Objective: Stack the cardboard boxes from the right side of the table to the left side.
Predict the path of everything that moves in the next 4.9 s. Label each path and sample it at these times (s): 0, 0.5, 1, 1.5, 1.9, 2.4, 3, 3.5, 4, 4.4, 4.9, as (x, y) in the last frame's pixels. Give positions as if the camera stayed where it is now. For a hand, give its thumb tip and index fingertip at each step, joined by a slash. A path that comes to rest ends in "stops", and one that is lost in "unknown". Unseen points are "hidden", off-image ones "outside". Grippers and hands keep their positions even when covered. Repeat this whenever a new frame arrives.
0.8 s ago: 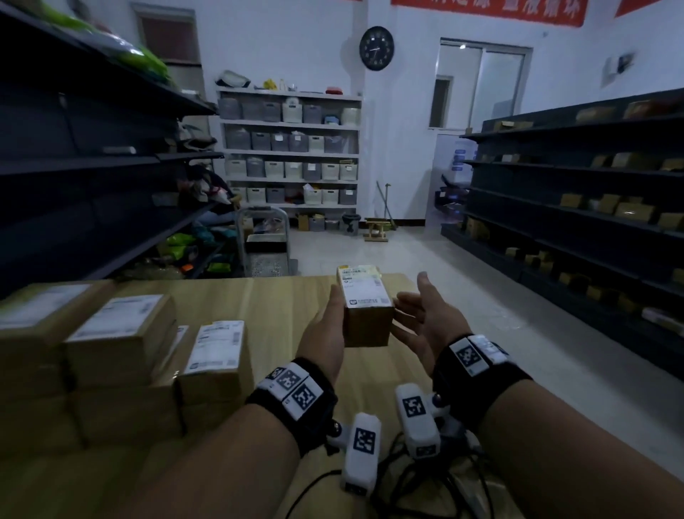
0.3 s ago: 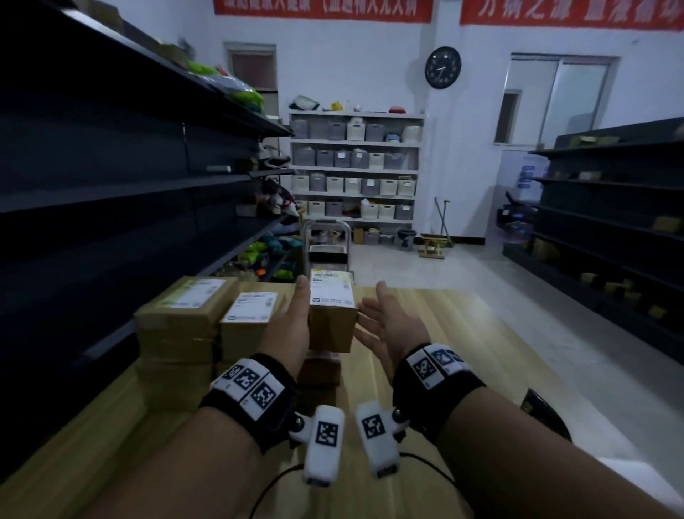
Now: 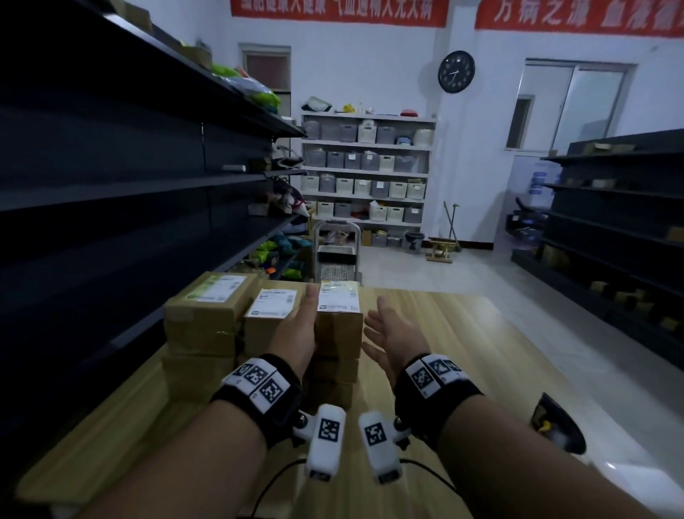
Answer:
small cardboard box with white label: (339, 318) (346, 316) (325, 316) stops
black corded barcode scanner: (558, 427) (558, 427) (558, 427) (558, 427) (558, 427) (560, 433) (562, 440) (543, 414) (461, 374) (439, 378) (437, 388)
left hand: (317, 279)/(327, 302) (312, 297)/(323, 308) (306, 294)/(314, 304) (291, 298)/(300, 307) (298, 318)/(311, 331) (426, 372)/(426, 383) (532, 455)/(514, 435) (505, 431)/(500, 414) (446, 416)/(435, 408) (434, 416)/(428, 413) (428, 396)/(421, 399)
right hand: (377, 299)/(368, 315) (384, 312)/(370, 317) (360, 303)/(347, 316) (368, 304)/(357, 321) (389, 321)/(370, 339) (561, 367)/(532, 373) (581, 394)/(587, 410) (542, 384)/(545, 396) (465, 315)/(450, 343) (444, 317)/(429, 348) (445, 316)/(435, 340)

